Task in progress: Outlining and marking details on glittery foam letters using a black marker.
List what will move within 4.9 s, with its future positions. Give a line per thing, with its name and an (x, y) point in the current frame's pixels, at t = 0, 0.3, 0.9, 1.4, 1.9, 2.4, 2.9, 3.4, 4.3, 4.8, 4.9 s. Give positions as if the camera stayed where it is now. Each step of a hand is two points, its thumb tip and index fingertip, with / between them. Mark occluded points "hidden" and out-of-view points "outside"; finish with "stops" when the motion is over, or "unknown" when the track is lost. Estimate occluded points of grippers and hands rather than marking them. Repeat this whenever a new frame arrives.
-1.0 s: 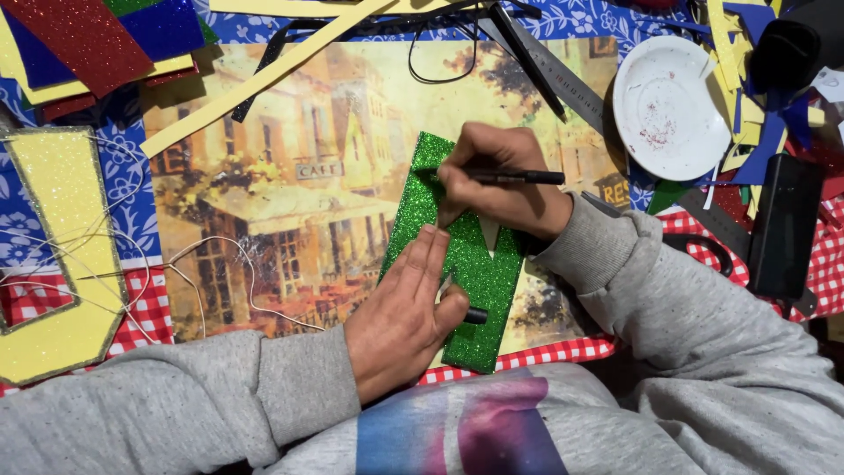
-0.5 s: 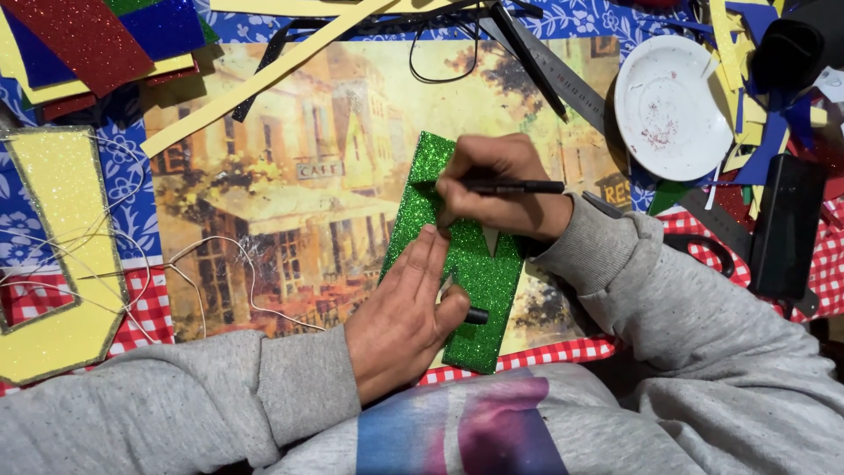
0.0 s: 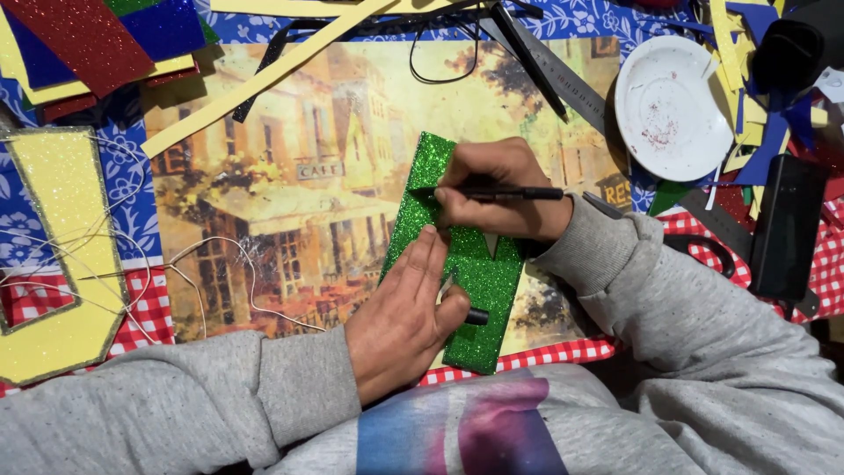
green glitter foam letter M: (463, 255) (463, 252) (453, 229) (477, 225) (480, 205) stops
black marker: (496, 193) (545, 161) (510, 196) (490, 218) (454, 238) (458, 230) (454, 238) (458, 229) (457, 237) (450, 247) (457, 226)
left hand: (447, 323)/(444, 294) (449, 317)/(445, 291) (452, 329)/(443, 287) (452, 330)/(444, 296) (452, 338)/(436, 310) stops
right hand: (444, 192)/(461, 190) (463, 176)/(470, 173) (486, 233)/(480, 181) (494, 197)/(450, 187) (437, 245)/(430, 229) (435, 240)/(427, 225) (437, 237)/(431, 224) (440, 228)/(434, 212) (434, 248)/(427, 230) (435, 241)/(429, 224) (434, 240)/(427, 223)

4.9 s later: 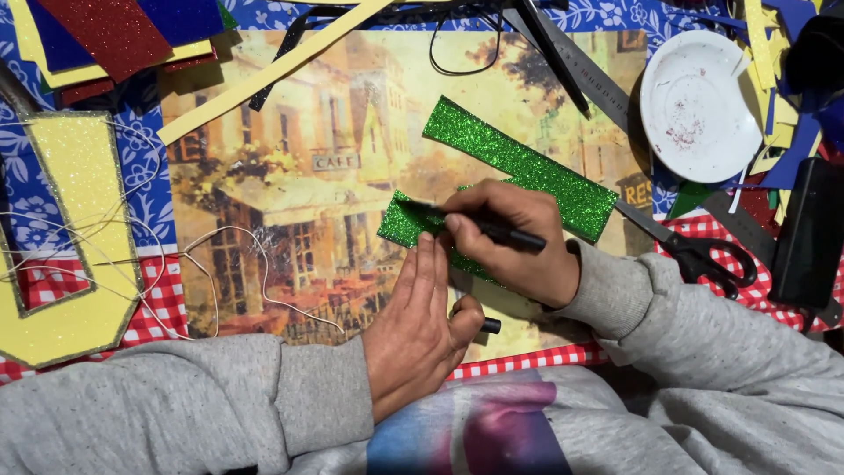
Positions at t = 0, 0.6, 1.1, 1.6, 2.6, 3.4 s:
black marker: (475, 224) (475, 222) (477, 219) (476, 226) (471, 242) (516, 201)
right hand: (450, 238)/(444, 221) (456, 220)/(452, 206) (458, 220)/(456, 204) (460, 222)/(457, 206) (451, 243)/(444, 225) (491, 209)/(487, 192)

